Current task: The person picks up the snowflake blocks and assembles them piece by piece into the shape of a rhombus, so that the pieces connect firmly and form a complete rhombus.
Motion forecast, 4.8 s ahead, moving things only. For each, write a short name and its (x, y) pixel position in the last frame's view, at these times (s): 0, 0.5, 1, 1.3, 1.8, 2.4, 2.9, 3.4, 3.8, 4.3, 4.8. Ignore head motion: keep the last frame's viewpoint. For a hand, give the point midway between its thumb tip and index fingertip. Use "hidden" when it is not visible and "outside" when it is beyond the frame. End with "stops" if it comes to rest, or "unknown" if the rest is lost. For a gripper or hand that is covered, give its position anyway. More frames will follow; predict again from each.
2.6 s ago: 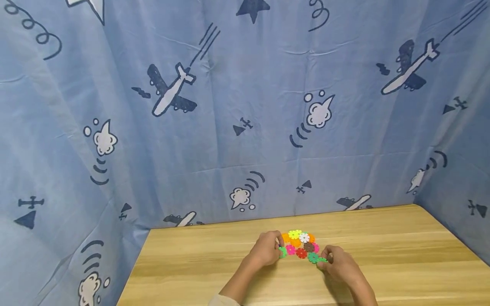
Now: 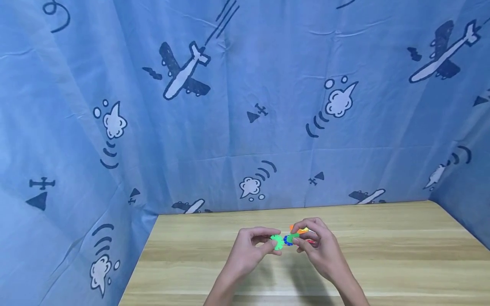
light green snowflake block: (277, 242) (278, 243) (278, 244) (277, 246) (276, 246) (272, 239) (273, 239) (275, 238) (273, 235) stops
green snowflake block: (292, 238) (288, 238) (284, 240) (283, 242) (279, 241) (276, 232) (281, 234) (282, 232) (280, 230) (274, 225) (273, 225)
red snowflake block: (310, 245) (310, 245) (310, 245) hidden hidden hidden (311, 244) (313, 256) (312, 258) (308, 247) (304, 239)
right hand: (300, 237) (295, 239) (294, 240) (297, 240) (292, 240) (312, 237) (316, 249) (320, 258) (319, 257) (318, 248) (314, 242)

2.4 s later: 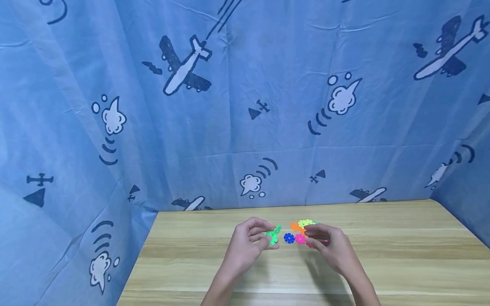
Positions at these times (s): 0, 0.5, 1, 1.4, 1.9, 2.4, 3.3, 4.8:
red snowflake block: hidden (311, 242) (313, 254) (313, 256) (308, 245) (305, 237) (296, 237) (290, 235)
left hand: (280, 233) (284, 233) (285, 232) (284, 232) (282, 231) (283, 232) (289, 235) (293, 239)
right hand: (313, 236) (317, 247) (320, 256) (320, 255) (319, 247) (315, 240) (304, 239) (301, 234)

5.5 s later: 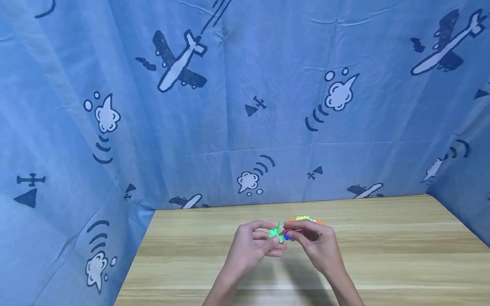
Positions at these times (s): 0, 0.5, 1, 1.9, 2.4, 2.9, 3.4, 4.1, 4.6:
light green snowflake block: (276, 235) (270, 234) (269, 239) (270, 237) (266, 237) (265, 237) (271, 238) (274, 239) (275, 240)
green snowflake block: (280, 227) (272, 225) (271, 232) (269, 228) (267, 229) (269, 229) (277, 231) (283, 234) (285, 235)
red snowflake block: (286, 230) (280, 230) (279, 234) (277, 229) (275, 230) (278, 233) (284, 239) (289, 243) (291, 245)
teal snowflake block: (316, 246) (316, 246) (316, 246) (315, 249) (310, 241) (307, 233) (304, 230) (301, 226) (297, 228)
left hand: (287, 234) (281, 235) (285, 234) (289, 231) (287, 231) (289, 232) (291, 233) (298, 239) (300, 241)
right hand: (294, 230) (312, 226) (321, 239) (323, 250) (319, 241) (314, 236) (311, 230) (309, 226) (305, 228)

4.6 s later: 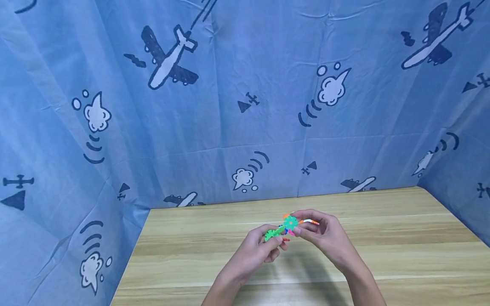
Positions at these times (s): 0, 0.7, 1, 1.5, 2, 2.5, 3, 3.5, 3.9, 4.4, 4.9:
green snowflake block: (279, 230) (275, 233) (274, 234) (273, 232) (270, 230) (270, 229) (271, 229) (272, 228) (273, 230) stops
teal snowflake block: (291, 223) (284, 226) (282, 226) (281, 224) (275, 219) (275, 218) (276, 218) (276, 218) stops
pink snowflake block: (292, 232) (292, 232) (292, 232) (292, 232) (292, 232) (291, 231) (292, 249) (294, 249) (293, 235) (294, 230) (293, 230)
left hand: (294, 236) (290, 238) (291, 236) (290, 233) (286, 229) (285, 229) (286, 230) stops
right hand: (300, 223) (293, 228) (292, 228) (291, 223) (295, 231) (296, 237) (299, 250) (302, 249) (301, 237) (301, 229) (299, 229)

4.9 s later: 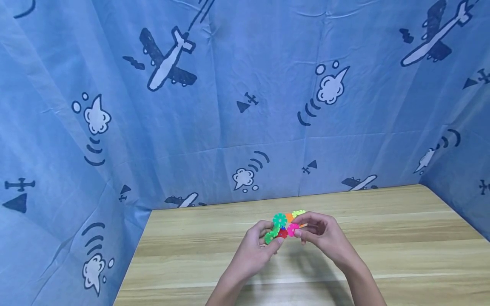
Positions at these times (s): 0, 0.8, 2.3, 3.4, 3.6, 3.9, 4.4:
green snowflake block: (276, 231) (275, 232) (260, 229) (262, 230) (263, 231) (265, 232) (268, 238)
red snowflake block: (283, 234) (283, 235) (268, 228) (270, 231) (271, 231) (272, 233) (275, 237)
teal snowflake block: (279, 220) (278, 219) (258, 215) (259, 218) (260, 219) (261, 220) (267, 223)
pink snowflake block: (292, 229) (286, 230) (273, 218) (274, 222) (275, 223) (276, 223) (281, 229)
pink snowflake block: hidden hidden hidden (312, 247) (305, 249) (301, 241) (298, 232)
left hand: (289, 231) (291, 232) (278, 220) (275, 221) (274, 222) (277, 221) (282, 225)
right hand: (300, 228) (294, 229) (310, 233) (316, 247) (314, 246) (310, 239) (307, 230)

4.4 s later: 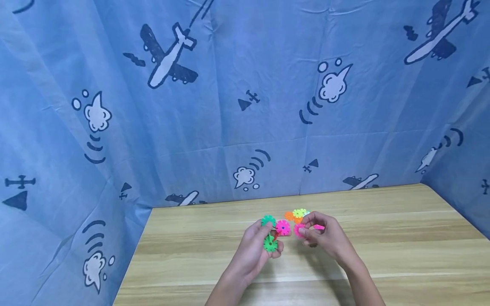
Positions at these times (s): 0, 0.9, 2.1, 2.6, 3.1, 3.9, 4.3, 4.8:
light green snowflake block: (270, 245) (271, 250) (273, 256) (273, 257) (275, 261) (269, 259) (274, 257) (275, 259)
green snowflake block: (269, 237) (273, 243) (275, 248) (274, 248) (278, 253) (272, 252) (277, 252) (276, 254)
red snowflake block: (276, 235) (279, 244) (281, 249) (280, 248) (285, 254) (279, 253) (281, 255) (281, 257)
teal snowflake block: (268, 222) (272, 228) (276, 231) (275, 231) (278, 236) stops
pink snowflake block: (283, 228) (287, 237) (290, 244) (289, 243) (295, 249) (289, 248) stops
pink snowflake block: (299, 230) (293, 223) (287, 225) (286, 224) (287, 226) (283, 228) stops
left hand: (283, 223) (287, 230) (289, 231) (288, 232) (293, 236) (287, 236) (289, 239) (288, 240)
right hand: (308, 228) (302, 221) (297, 224) (296, 223) (296, 225) (293, 227) stops

